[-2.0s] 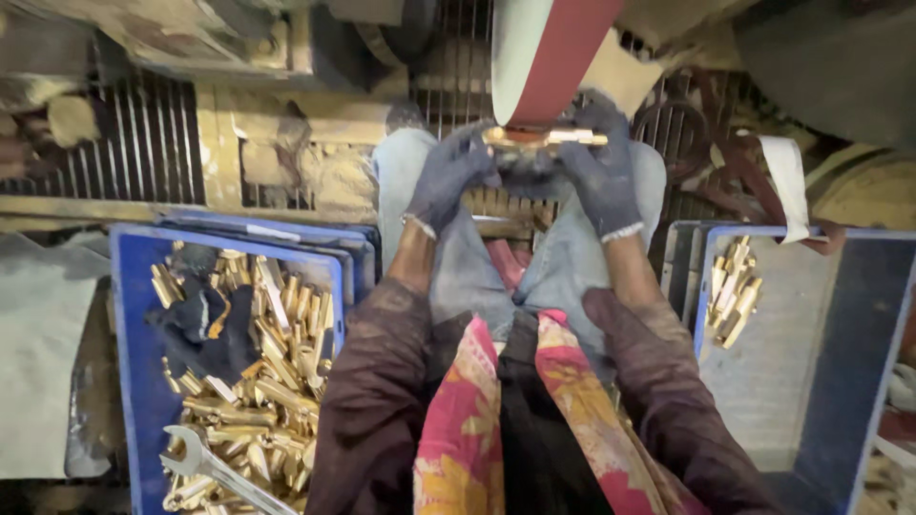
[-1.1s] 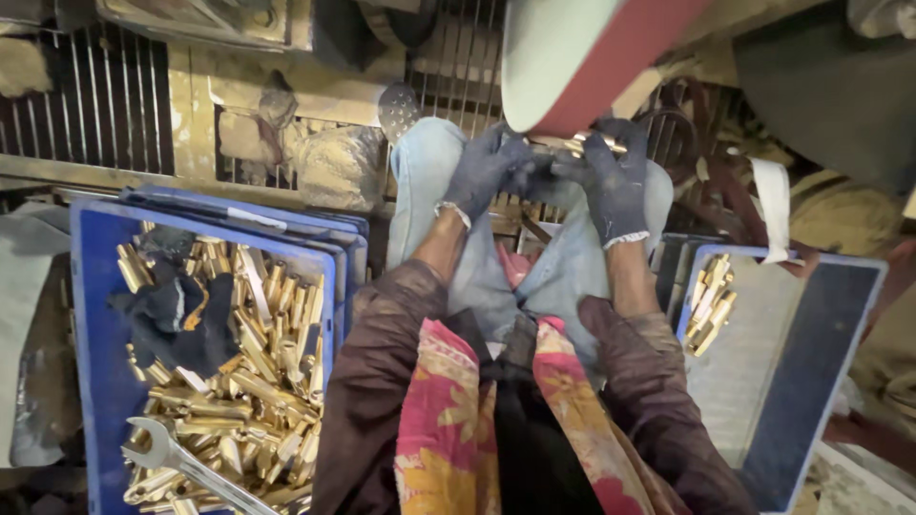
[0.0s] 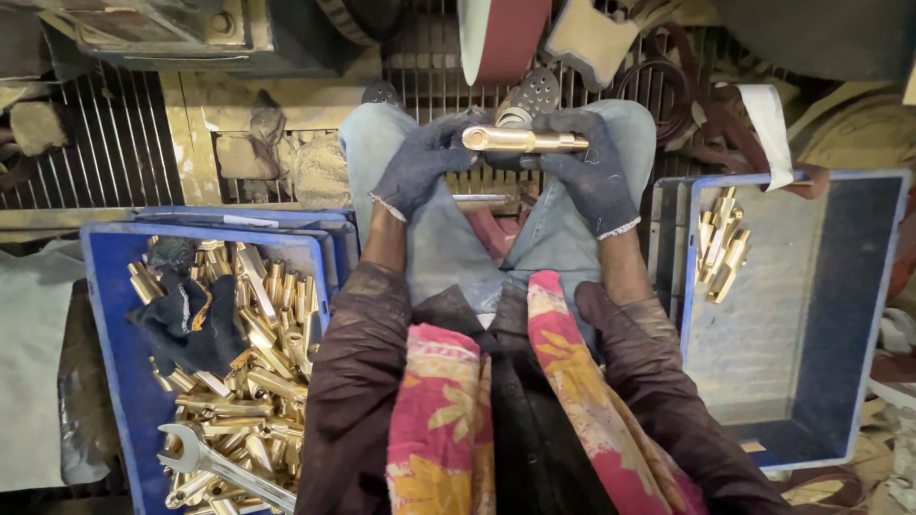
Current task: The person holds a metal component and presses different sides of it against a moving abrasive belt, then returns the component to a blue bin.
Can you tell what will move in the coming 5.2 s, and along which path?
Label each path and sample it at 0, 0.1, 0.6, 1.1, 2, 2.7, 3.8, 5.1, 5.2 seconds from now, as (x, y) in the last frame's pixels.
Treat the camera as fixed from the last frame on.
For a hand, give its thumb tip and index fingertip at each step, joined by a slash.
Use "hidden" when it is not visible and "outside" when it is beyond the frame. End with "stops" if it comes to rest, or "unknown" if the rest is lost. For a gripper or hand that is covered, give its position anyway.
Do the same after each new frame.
brass metal component: (524, 140) (524, 141) (525, 143) (526, 143) (523, 148) (743, 190) hidden hidden hidden
left hand: (470, 163)/(480, 118) (469, 165)/(481, 118) (471, 167)/(481, 127) (476, 170)/(481, 134) (465, 170)/(466, 136) (495, 178)/(499, 161) (268, 225)/(244, 201) (189, 271)/(143, 264) (164, 274)/(112, 270)
right hand: (544, 163)/(558, 124) (545, 164)/(557, 123) (548, 164)/(560, 125) (552, 162)/(561, 118) (558, 160)/(555, 132) (753, 221)/(768, 203) (468, 235)/(470, 220) (455, 218)/(456, 201) (458, 216)/(455, 197)

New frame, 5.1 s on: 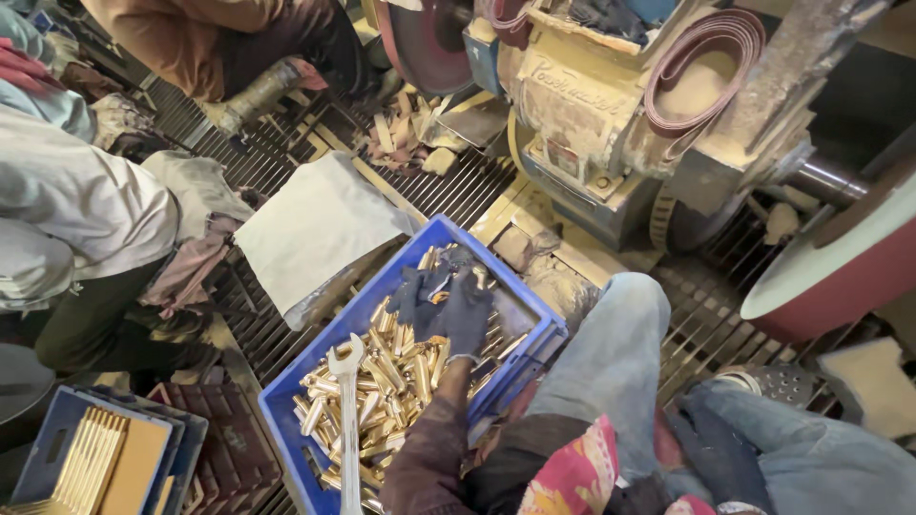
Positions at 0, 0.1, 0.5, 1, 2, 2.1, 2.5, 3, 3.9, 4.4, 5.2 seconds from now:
brass metal component: hidden hidden (683, 389) (697, 402) (724, 397) (727, 399) (729, 397) (745, 399) (789, 362) (794, 360) (796, 375)
left hand: (490, 293)/(477, 271) (485, 284)/(466, 262) (664, 381)/(670, 346) (666, 346)/(665, 332) (690, 359)/(700, 353) (689, 356)/(699, 351) (693, 369)/(703, 352) (702, 379)/(711, 352) (740, 340)/(746, 333) (748, 329)/(752, 339) (742, 356)/(756, 338)
right hand: (672, 419)/(680, 409) (675, 419)/(682, 405) (682, 414)/(687, 377) (715, 433)/(722, 412) (736, 425)/(758, 404) (736, 426)/(762, 405) (744, 431)/(774, 409) (763, 431)/(792, 416) (806, 375)/(836, 368) (804, 372)/(841, 372) (813, 391)/(856, 385)

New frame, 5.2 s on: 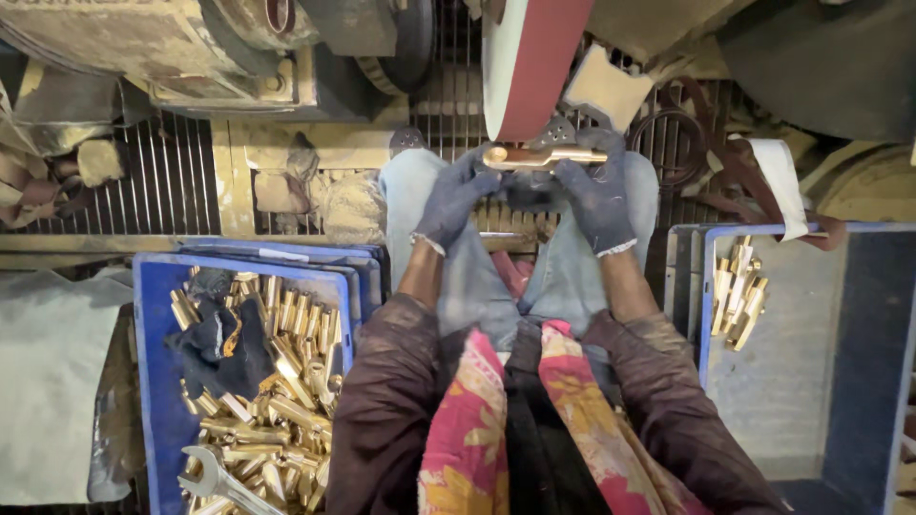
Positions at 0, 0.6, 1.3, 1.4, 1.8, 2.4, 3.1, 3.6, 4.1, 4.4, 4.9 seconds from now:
brass metal component: (542, 157) (548, 149) (541, 183) (545, 184) (545, 185) (538, 185) (571, 196) (549, 238) (539, 193) (542, 173) (552, 158)
left hand: (497, 173)/(498, 142) (504, 154)/(510, 158) (495, 193)/(502, 163) (500, 207)/(507, 166) (499, 203)/(503, 166) (490, 187)/(499, 169) (504, 239)/(521, 206) (511, 201)/(518, 189) (486, 168)/(499, 160) (484, 150)/(497, 146) (490, 136)/(507, 144)
right hand: (561, 163)/(584, 132) (567, 144)/(588, 123) (565, 199)/(586, 164) (567, 207)/(588, 172) (568, 206)/(586, 173) (565, 205)/(577, 174) (598, 186)/(585, 155) (540, 228)/(539, 179) (555, 217)/(570, 179) (570, 198)/(579, 156) (571, 178)/(576, 142)

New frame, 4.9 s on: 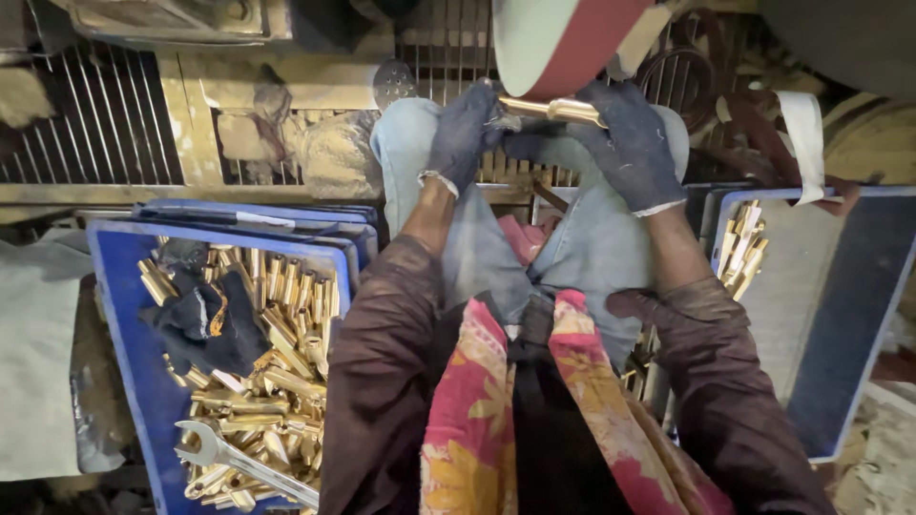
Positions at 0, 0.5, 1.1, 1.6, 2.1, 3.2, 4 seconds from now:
right hand: (574, 132)/(581, 91) (574, 133)/(575, 120) (584, 110)/(588, 144) (571, 140)/(578, 95) (577, 132)/(585, 97) (570, 134)/(582, 93) (584, 108)/(586, 140)

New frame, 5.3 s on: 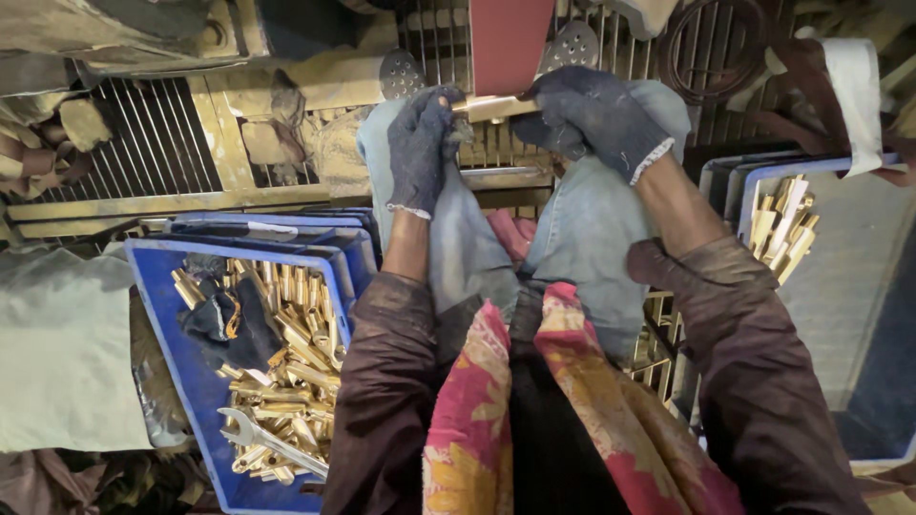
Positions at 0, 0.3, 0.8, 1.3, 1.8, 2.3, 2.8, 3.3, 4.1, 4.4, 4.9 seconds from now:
brass metal component: (498, 106) (508, 107) (517, 131) (521, 113) (539, 101) (541, 102) (533, 141) (507, 178) stops
left hand: (443, 101)/(452, 92) (443, 99)/(452, 90) (446, 107)/(456, 99) (447, 91)/(470, 90) (471, 74)/(489, 92) (468, 73)/(485, 97) (465, 126)/(478, 115) (476, 147)/(485, 118) stops
right hand: (547, 101)/(538, 97) (546, 66)/(541, 104) (540, 158)/(549, 115) (550, 141)/(561, 98) (558, 119)/(564, 81) (583, 70)/(576, 118) (559, 165)/(560, 123) (507, 230)/(522, 177) (514, 222)/(537, 173) stops

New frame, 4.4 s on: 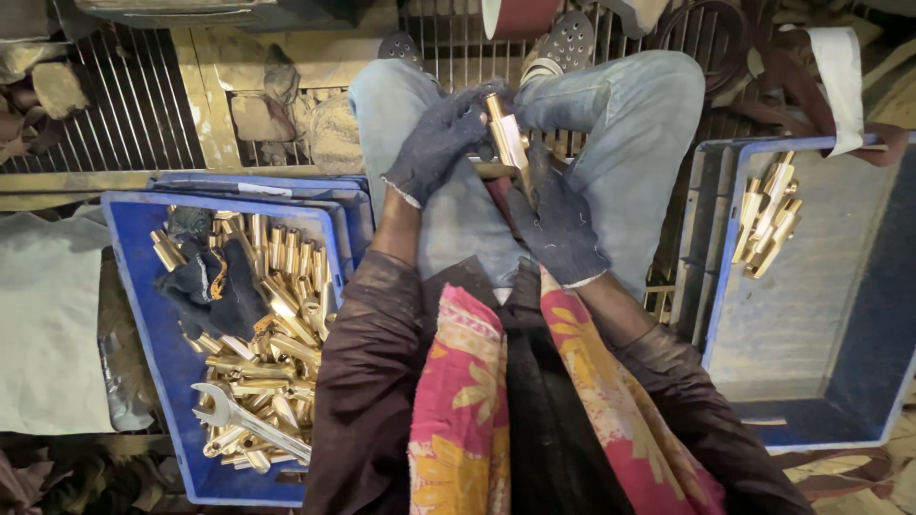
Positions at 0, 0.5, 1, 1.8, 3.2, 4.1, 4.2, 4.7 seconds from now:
brass metal component: (510, 145) (510, 146) (510, 146) (521, 146) (510, 77) (495, 121) stops
left hand: (485, 117)/(503, 90) (484, 115)/(499, 88) (486, 117)/(500, 89) (476, 111)/(484, 87) (460, 81)/(458, 63) (460, 88)/(457, 52) (464, 91)/(459, 50) (472, 86)/(467, 50)
right hand: (512, 196)/(541, 141) (513, 197)/(539, 143) (507, 198)/(538, 144) (541, 177)/(548, 137) (555, 49)/(544, 54) (512, 173)/(528, 128) (509, 180)/(531, 129) (507, 181)/(528, 128)

